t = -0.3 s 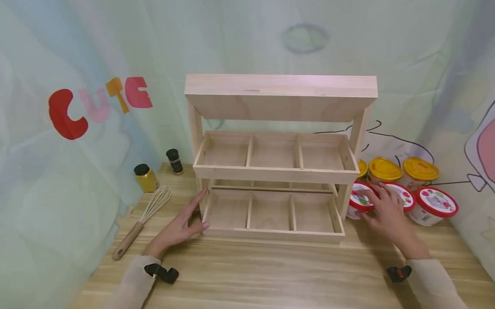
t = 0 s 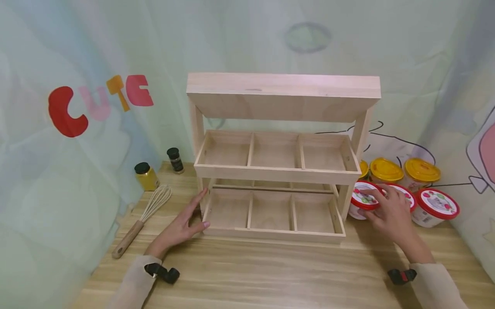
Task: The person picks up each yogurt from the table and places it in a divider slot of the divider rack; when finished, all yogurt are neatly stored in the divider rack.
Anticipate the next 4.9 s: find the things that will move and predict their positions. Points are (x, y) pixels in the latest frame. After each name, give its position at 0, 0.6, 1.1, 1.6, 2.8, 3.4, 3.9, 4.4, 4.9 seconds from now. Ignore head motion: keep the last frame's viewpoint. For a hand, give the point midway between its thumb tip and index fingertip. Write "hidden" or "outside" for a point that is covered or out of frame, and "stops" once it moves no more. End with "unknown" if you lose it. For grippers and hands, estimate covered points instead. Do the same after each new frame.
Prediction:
white yogurt cup with red lid: (364, 200) (378, 204) (359, 212) (323, 210) (259, 203) (242, 199) (230, 205) (227, 209) (228, 209)
right hand: (351, 202) (365, 209) (347, 218) (314, 216) (250, 207) (233, 203) (222, 210) (220, 215) (240, 213)

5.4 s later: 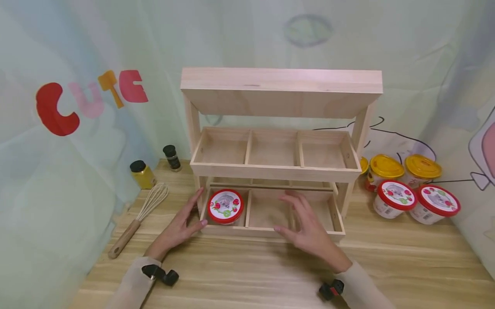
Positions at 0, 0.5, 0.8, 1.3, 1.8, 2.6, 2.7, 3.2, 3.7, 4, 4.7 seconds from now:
right hand: (267, 211) (291, 214) (304, 215) (327, 215) (341, 211) (362, 203) (365, 203) (375, 197) (379, 194) (378, 194) (373, 198)

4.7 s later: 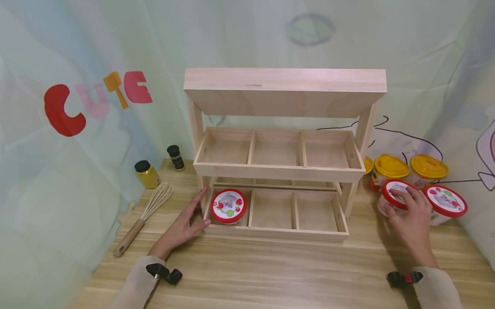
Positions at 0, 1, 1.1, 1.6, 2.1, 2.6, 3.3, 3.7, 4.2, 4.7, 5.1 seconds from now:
white yogurt cup with red lid: (398, 198) (401, 201) (400, 201) (395, 200) (386, 203) (365, 206) (335, 206) (324, 204) (315, 204) (306, 202) (296, 201)
left hand: (201, 203) (201, 203) (201, 203) (199, 202) (197, 201) (197, 201) (197, 200) (197, 201) (196, 201) (196, 197) (195, 194)
right hand: (378, 198) (384, 201) (383, 201) (378, 200) (372, 205) (353, 212) (323, 210) (313, 208) (304, 206) (295, 204) (285, 203)

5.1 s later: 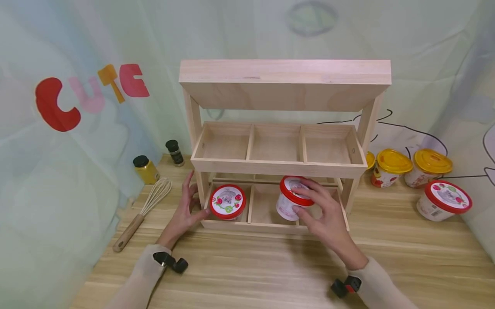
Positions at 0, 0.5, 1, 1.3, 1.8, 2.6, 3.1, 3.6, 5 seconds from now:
white yogurt cup with red lid: (295, 197) (285, 197) (280, 199) stops
right hand: (284, 199) (274, 199) (267, 202) (265, 202) (262, 207) (270, 208) (297, 206) (326, 204) (391, 192)

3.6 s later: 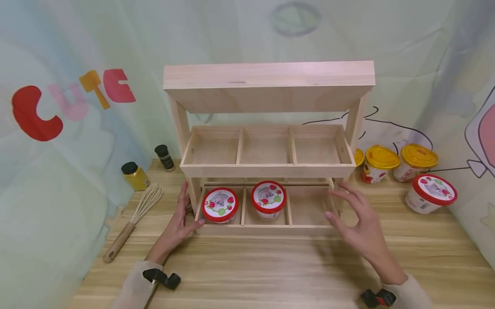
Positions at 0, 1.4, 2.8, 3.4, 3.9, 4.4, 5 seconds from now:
white yogurt cup with red lid: (431, 193) (431, 193) (427, 193) (428, 193) (427, 193) (426, 192) (417, 195)
right hand: (318, 203) (380, 188) (416, 185) (417, 189) (416, 192) (416, 190) (406, 193)

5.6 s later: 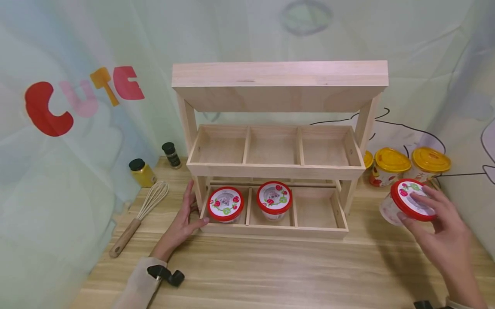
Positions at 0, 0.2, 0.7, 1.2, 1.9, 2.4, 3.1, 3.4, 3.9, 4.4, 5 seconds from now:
white yogurt cup with red lid: (408, 203) (398, 204) (371, 209) (355, 206) (341, 203) (327, 200) (318, 201) stops
right hand: (396, 202) (385, 208) (358, 213) (343, 211) (330, 207) (314, 204) (305, 206) (305, 207) (306, 209) (315, 213) (343, 198)

